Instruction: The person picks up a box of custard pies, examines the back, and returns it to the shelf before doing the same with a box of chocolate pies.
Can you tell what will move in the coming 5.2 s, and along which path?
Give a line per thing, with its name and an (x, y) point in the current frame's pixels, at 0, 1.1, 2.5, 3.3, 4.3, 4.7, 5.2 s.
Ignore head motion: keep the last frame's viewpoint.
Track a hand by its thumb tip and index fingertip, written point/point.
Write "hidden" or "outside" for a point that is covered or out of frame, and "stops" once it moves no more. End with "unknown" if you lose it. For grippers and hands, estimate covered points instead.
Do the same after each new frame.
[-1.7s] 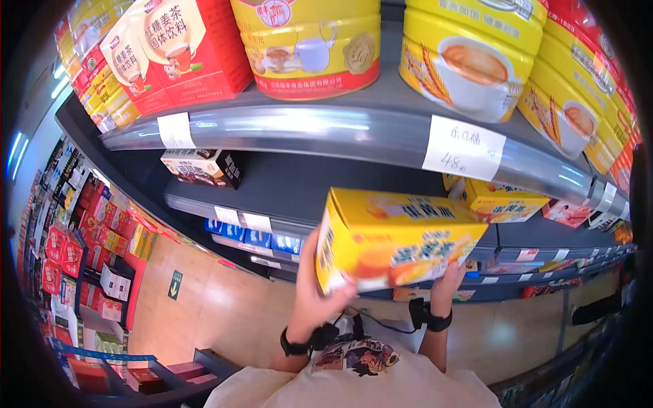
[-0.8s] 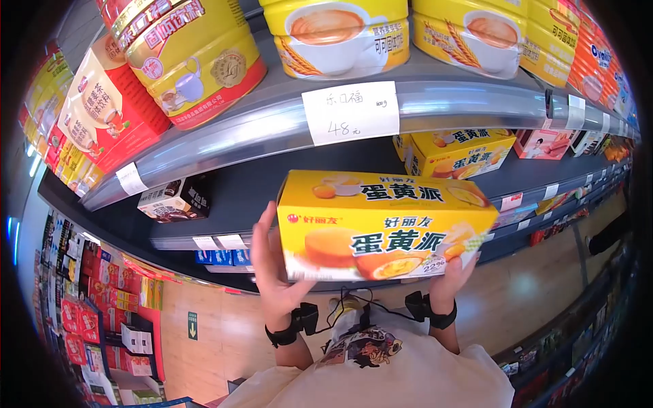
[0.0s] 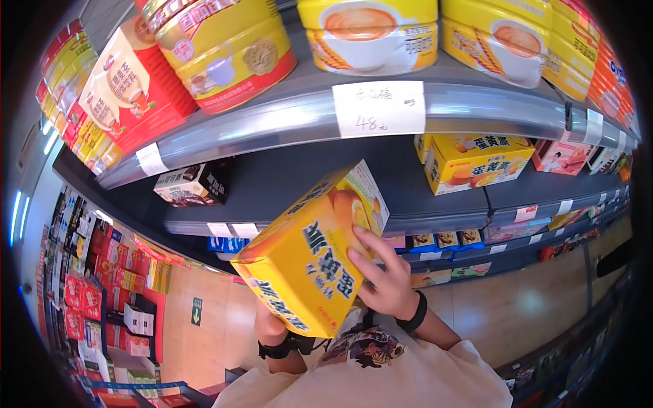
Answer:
yellow custard pie box: (311, 253) (384, 274) (351, 233) (345, 215) (348, 220) stops
left hand: (264, 329)/(277, 265) (355, 347)/(356, 289) (277, 267)/(277, 237) (268, 214)/(281, 213) (269, 220)/(284, 209) stops
right hand: (357, 270)/(346, 251) (352, 264)/(370, 219) (439, 230)/(435, 228) (397, 235)/(422, 167) (390, 231)/(418, 173) (390, 236)/(416, 176) (385, 243)/(417, 178)

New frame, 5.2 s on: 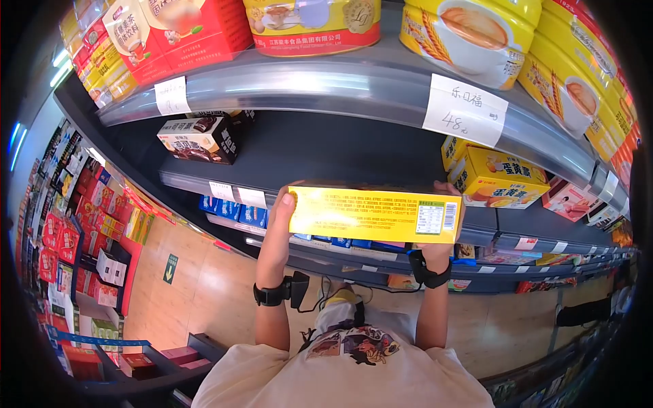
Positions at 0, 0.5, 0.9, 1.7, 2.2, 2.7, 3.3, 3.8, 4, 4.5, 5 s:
yellow custard pie box: (374, 213) (373, 212) (374, 210) (372, 200) (371, 222) (371, 215) (370, 209) (369, 208) (366, 215) stops
left hand: (286, 192)/(304, 185) (286, 192)/(303, 184) (288, 188)/(302, 179) (293, 174)/(305, 170) (319, 238)/(306, 187) (321, 219)/(306, 176) (326, 225)/(308, 173) (321, 231)/(309, 173) (320, 233)/(309, 177) stops
right hand: (409, 242)/(448, 185) (409, 242)/(448, 185) (410, 239)/(448, 186) (415, 215)/(445, 188) (407, 229)/(439, 207) (402, 232)/(434, 207) (410, 221)/(441, 192) (413, 230)/(438, 200) (414, 238)/(443, 203) (410, 243)/(442, 207) (409, 243)/(442, 206)

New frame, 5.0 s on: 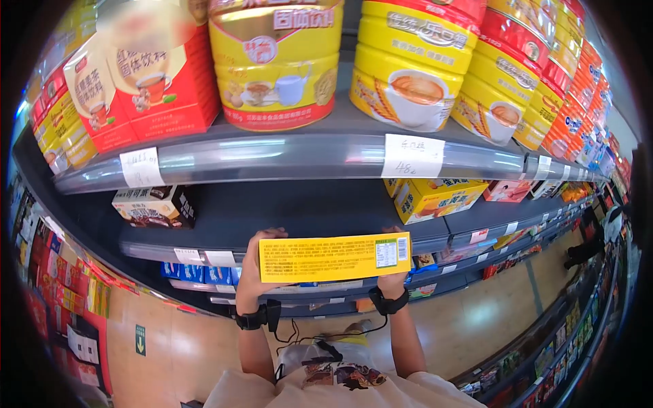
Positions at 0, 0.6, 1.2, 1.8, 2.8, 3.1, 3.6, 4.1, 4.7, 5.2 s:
yellow custard pie box: (335, 257) (336, 250) (339, 264) (345, 327) (366, 334) (359, 338) (351, 330) (338, 305) (337, 300) (325, 315)
left hand: (299, 282)/(275, 234) (299, 278)/(270, 231) (296, 289)/(272, 247) (306, 347)/(278, 305) (321, 354)/(303, 299) (315, 356)/(298, 302) (308, 348)/(290, 303) (296, 323)/(275, 281) (298, 321)/(280, 281) (312, 329)/(316, 294)
right hand: (378, 266)/(396, 229) (382, 265)/(392, 232) (387, 280)/(395, 239) (391, 304)/(403, 281) (416, 322)/(441, 293) (409, 323)/(436, 293) (405, 314)/(429, 283) (393, 289)/(412, 258) (383, 282)/(401, 256) (357, 317)/(364, 277)

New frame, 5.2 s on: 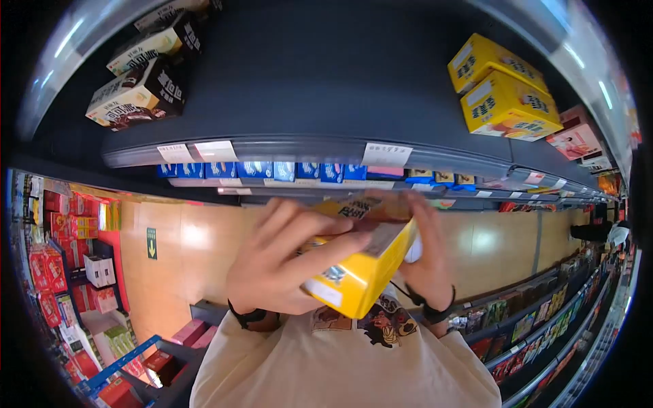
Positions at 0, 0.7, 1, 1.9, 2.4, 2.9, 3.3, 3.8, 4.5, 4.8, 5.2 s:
yellow custard pie box: (359, 250) (433, 221) (413, 239) (382, 257) (375, 251) (383, 270) (399, 285) (417, 281) (361, 265) (363, 179) (359, 74)
left hand: (341, 277)/(360, 232) (359, 288)/(348, 210) (334, 268)/(327, 208) (331, 263)/(316, 201) (332, 272)/(338, 241) (346, 307)/(318, 236) (371, 314)/(351, 238) (337, 302)/(332, 236) (293, 336)/(257, 253) (275, 262)/(241, 159) (269, 89)/(281, 22)
right hand: (394, 247)/(419, 198) (434, 275)/(442, 214) (420, 282)/(446, 233) (407, 243)/(400, 220) (379, 279)/(433, 234) (384, 281)/(436, 245) (390, 290)/(453, 254) (408, 303)/(404, 309) (412, 275)/(439, 242) (427, 202)/(452, 176) (419, 126)/(443, 93)

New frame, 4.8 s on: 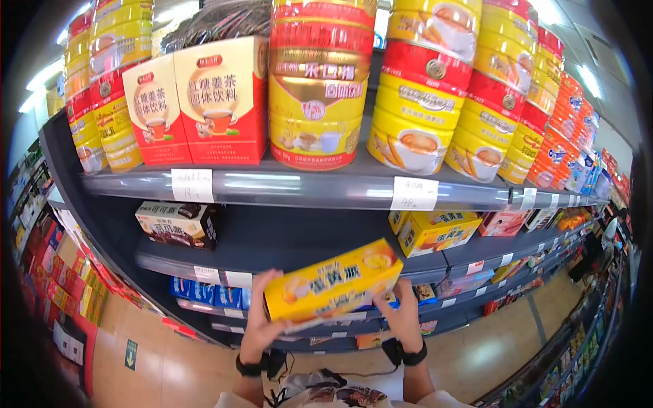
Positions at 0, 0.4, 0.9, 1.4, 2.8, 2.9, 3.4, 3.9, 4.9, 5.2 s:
yellow custard pie box: (333, 286) (327, 235) (330, 235) (328, 221) hidden hidden hidden hidden hidden hidden
yellow custard pie box: (399, 219) (399, 219) (399, 219) (399, 219) (399, 219) (399, 219) (399, 219) (391, 221) (329, 212) (327, 203)
left hand: (289, 322)/(274, 271) (282, 243)/(288, 207) (295, 261)/(286, 223) (305, 231)/(298, 203) (302, 194)/(297, 178) (299, 203)/(295, 184) (396, 234)/(393, 203) (382, 224)/(376, 205) (298, 217)/(293, 183) (291, 211)/(294, 182)
right hand: (377, 300)/(389, 282) (364, 258)/(377, 237) (374, 258)/(379, 229) (356, 239)/(359, 203) (340, 198)/(347, 180) (346, 212)/(352, 189) (450, 210)/(453, 200) (438, 212)/(440, 206) (359, 200)/(365, 185) (357, 178)/(360, 166)

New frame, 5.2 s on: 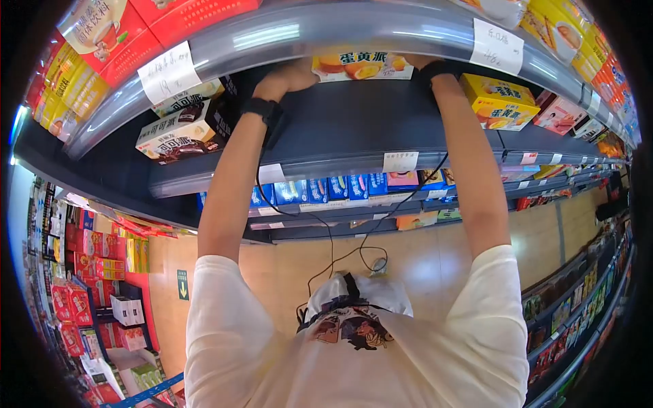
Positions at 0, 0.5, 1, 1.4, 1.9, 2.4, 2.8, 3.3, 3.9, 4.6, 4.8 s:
yellow custard pie box: (500, 103) (500, 103) (500, 103) (500, 103) (500, 103) (500, 103) (490, 105) (489, 104) (383, 99) (372, 108) (372, 109)
left hand: (317, 81)/(314, 47) (313, 72)/(304, 58) (319, 77)/(314, 66) (321, 84)/(311, 45) (321, 85)/(301, 41) (316, 73)/(315, 54) (411, 113)/(410, 81) (466, 114)/(457, 92) (338, 106)/(326, 90) (328, 110)/(315, 93) (327, 109)/(314, 92)
right hand: (395, 35)/(398, 22) (399, 34)/(401, 20) (401, 38)/(405, 26) (393, 52)/(401, 35) (395, 55)/(403, 40) (397, 58)/(408, 34) (503, 84)/(503, 73) (489, 109)/(497, 91) (391, 112)/(396, 79) (424, 115)/(430, 86) (423, 113)/(428, 87)

